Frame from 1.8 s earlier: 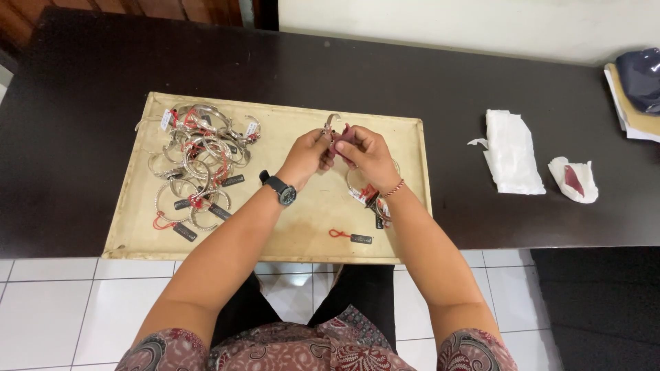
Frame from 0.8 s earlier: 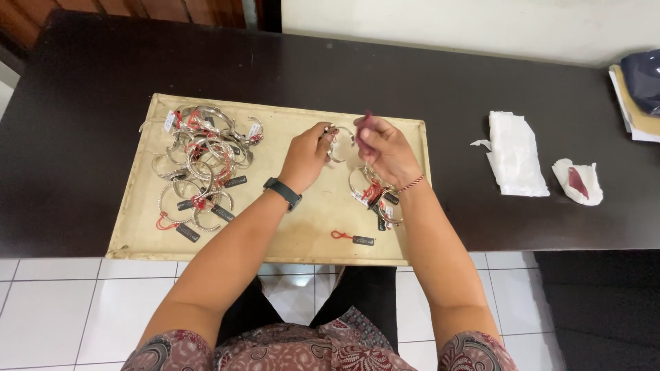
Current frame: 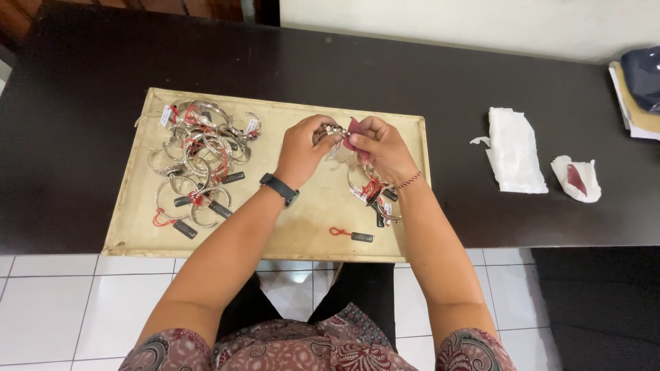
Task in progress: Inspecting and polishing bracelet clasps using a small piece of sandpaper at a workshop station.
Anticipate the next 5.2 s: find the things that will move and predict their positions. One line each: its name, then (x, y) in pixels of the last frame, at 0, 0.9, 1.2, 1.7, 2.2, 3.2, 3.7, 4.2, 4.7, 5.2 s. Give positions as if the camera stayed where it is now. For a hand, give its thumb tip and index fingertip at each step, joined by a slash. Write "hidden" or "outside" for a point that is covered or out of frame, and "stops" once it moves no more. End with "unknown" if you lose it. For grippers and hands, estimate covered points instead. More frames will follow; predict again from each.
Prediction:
small maroon sandpaper piece: (354, 135) (347, 132) (346, 144) (343, 145) (341, 148) stops
left hand: (339, 136)/(336, 123) (350, 139)/(346, 139) (332, 131)/(337, 143) (328, 128)/(335, 146) (331, 128)/(331, 146) (335, 130)/(333, 147) (329, 126)/(330, 145) (336, 133)/(333, 148) (332, 128)/(330, 144) (343, 136)/(333, 149)
right hand: (350, 137)/(354, 131) (349, 136)/(351, 132) (345, 140)/(347, 134) (343, 143)/(343, 137) (337, 145)/(339, 138) (340, 142)/(342, 140) (339, 144)/(341, 140) (340, 142)/(344, 144) stops

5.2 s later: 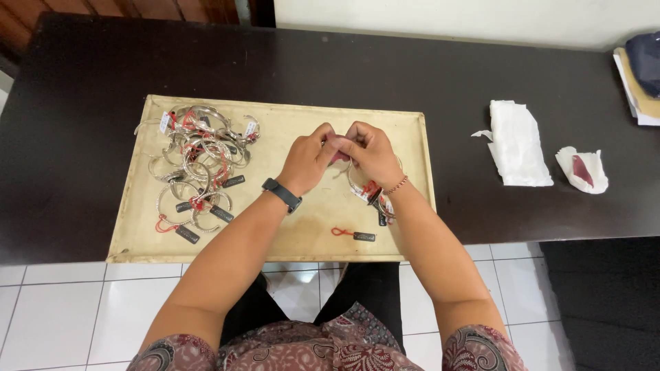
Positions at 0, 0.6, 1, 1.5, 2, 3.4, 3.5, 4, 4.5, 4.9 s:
silver cuff bracelet with ornate ends: (332, 145) (332, 142) (335, 144) (338, 138) (336, 136) (334, 130) (335, 130) (334, 133) (333, 128) (336, 126)
small maroon sandpaper piece: (339, 149) (357, 128) (345, 145) (358, 137) (345, 139) (341, 140) (342, 141) (337, 137) (342, 138) (349, 137)
left hand: (340, 136)/(331, 149) (312, 118)/(327, 141) (326, 129)/(330, 150) (325, 128)/(337, 139) (329, 132)/(335, 139) (324, 125)/(327, 146) (324, 126)/(328, 145) (325, 128)/(328, 149) (331, 129)/(332, 148) (333, 131)/(339, 144)
right hand: (337, 141)/(344, 145) (359, 123)/(357, 123) (334, 143)/(337, 140) (356, 126)/(351, 125) (336, 140)/(341, 133) (341, 136)/(344, 129) (341, 136)/(345, 128) (335, 137)/(341, 125) (339, 135)/(345, 128) (346, 130)/(352, 123)

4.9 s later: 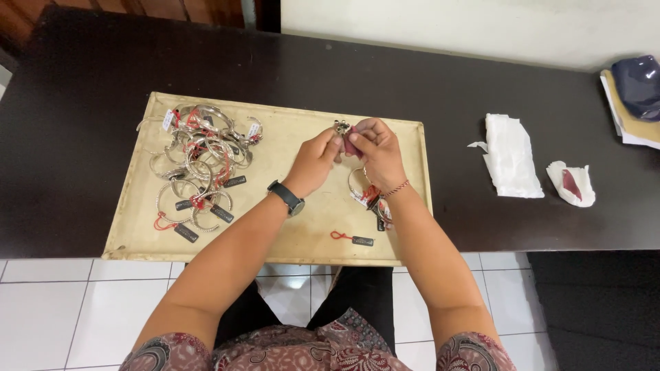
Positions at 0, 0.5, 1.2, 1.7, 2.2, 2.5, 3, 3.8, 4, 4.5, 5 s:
silver cuff bracelet with ornate ends: (340, 131) (337, 144) (338, 147) (340, 147) (336, 131) (334, 131) (348, 134) (334, 144) (341, 142) (338, 149) (335, 145)
small maroon sandpaper piece: (352, 142) (347, 146) (352, 149) (351, 147) (350, 137) (353, 140) (369, 128) (347, 130) (352, 125) (349, 123) (346, 127)
left hand: (337, 136)/(342, 149) (332, 135)/(332, 149) (333, 137)/(329, 149) (335, 140)/(336, 151) (350, 153)/(346, 150) (350, 154)/(344, 153) (343, 134)/(346, 144) (335, 126)/(334, 130) (341, 134)/(343, 135) (325, 122)/(333, 136) (320, 118)/(331, 134)
right hand: (349, 136)/(356, 130) (341, 146)/(346, 131) (345, 143)/(348, 135) (344, 141)/(351, 136) (345, 138)/(350, 128) (346, 139)/(351, 132) (371, 121)/(369, 129) (343, 135)/(345, 135) (349, 128)/(349, 137) (345, 130)/(346, 135) (343, 131)/(344, 132)

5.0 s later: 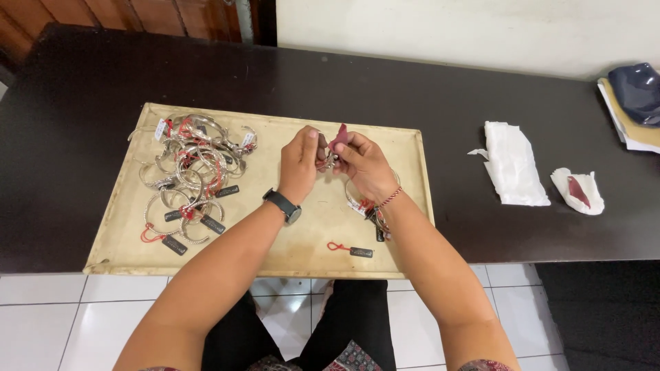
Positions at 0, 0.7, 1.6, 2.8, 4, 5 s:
silver cuff bracelet with ornate ends: (328, 157) (330, 157) (339, 141) (329, 151) (327, 154) (325, 157)
small maroon sandpaper piece: (339, 138) (339, 138) (354, 129) (345, 148) (337, 150) (334, 151)
left hand: (311, 129)/(324, 146) (309, 129)/(323, 145) (348, 153)/(343, 151) (326, 134)/(328, 155) (328, 141)/(329, 158) (326, 146)/(328, 161)
right hand: (336, 142)/(337, 144) (336, 143)/(337, 144) (353, 132)/(353, 142) (339, 142)/(344, 148) (333, 154)/(342, 151) (332, 155)/(343, 154)

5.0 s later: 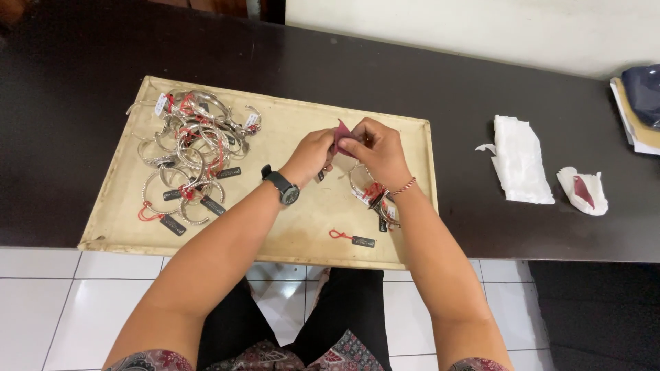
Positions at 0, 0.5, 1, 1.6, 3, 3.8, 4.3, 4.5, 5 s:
silver cuff bracelet with ornate ends: (334, 144) (340, 141) (335, 139) (336, 140) (338, 132) (345, 124) (349, 127) (349, 131) (350, 133)
small maroon sandpaper piece: (343, 138) (358, 129) (347, 137) (349, 139) (358, 117) (360, 121) (359, 118) stops
left hand: (336, 133)/(337, 148) (334, 125)/(333, 143) (337, 125)/(333, 143) (339, 125)/(335, 143) (334, 125)/(346, 135) (350, 132)/(352, 140) stops
right hand: (341, 142)/(353, 142) (356, 131)/(358, 126) (345, 138)/(349, 134) (347, 140)/(350, 135) (359, 129)/(364, 119) (358, 130)/(358, 127) stops

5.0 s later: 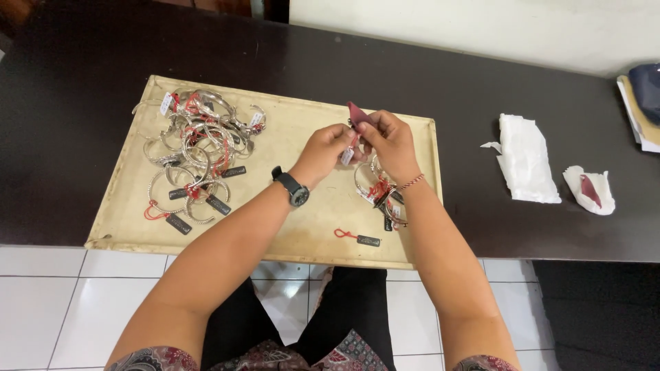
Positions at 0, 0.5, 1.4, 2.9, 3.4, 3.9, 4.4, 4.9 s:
small maroon sandpaper piece: (358, 115) (357, 117) (376, 109) (361, 125) (360, 117) (367, 111) stops
left hand: (355, 131)/(357, 141) (353, 129)/(356, 139) (335, 115)/(334, 129) (348, 129)/(347, 149) (356, 132)/(356, 150) (355, 127)/(359, 147) (357, 132)/(359, 150) (358, 134)/(358, 150)
right hand: (362, 125)/(363, 127) (358, 126)/(360, 127) (374, 120)/(381, 116) (364, 134)/(362, 128) (368, 122)/(367, 115) stops

